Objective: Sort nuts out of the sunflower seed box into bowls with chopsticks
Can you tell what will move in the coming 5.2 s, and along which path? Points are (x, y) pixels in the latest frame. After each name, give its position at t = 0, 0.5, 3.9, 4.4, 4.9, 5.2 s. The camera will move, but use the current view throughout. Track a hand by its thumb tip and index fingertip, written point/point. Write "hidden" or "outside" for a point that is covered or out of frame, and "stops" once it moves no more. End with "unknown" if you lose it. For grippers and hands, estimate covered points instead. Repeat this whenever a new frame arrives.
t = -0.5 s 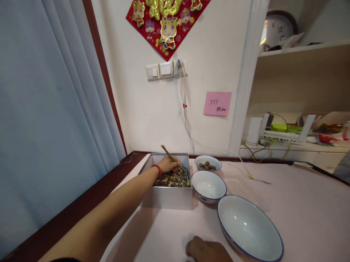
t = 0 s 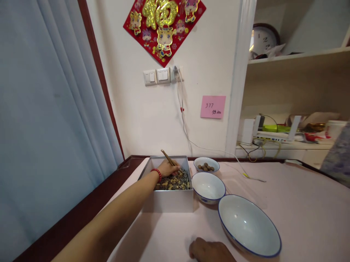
pair of wooden chopsticks: (172, 162) (173, 163) (178, 167) stops

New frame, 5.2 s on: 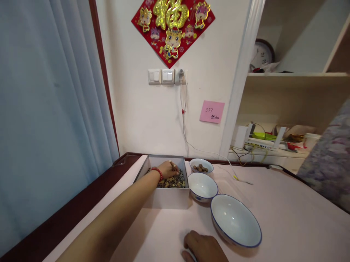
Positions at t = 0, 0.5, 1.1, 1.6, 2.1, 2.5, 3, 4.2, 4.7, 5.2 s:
pair of wooden chopsticks: (174, 166) (169, 157) (172, 174) (177, 181) (183, 190) (204, 187) (209, 168) (173, 161) (174, 162) (178, 161)
left hand: (177, 174)/(179, 174) (179, 162)/(179, 163) (181, 177)/(182, 180) unknown
right hand: (190, 254)/(186, 249) (187, 252)/(187, 251) (185, 197)/(185, 176) unknown

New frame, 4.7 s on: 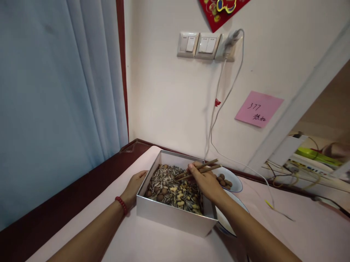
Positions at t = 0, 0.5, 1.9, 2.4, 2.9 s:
pair of wooden chopsticks: (197, 170) (202, 170) outside (331, 237) (345, 220)
small brown nut: hidden hidden (263, 191) (255, 216) (255, 216)
right hand: (189, 164)/(189, 173) (193, 163)/(191, 174) outside/(322, 208) (310, 216)/(305, 224) outside/(331, 206)

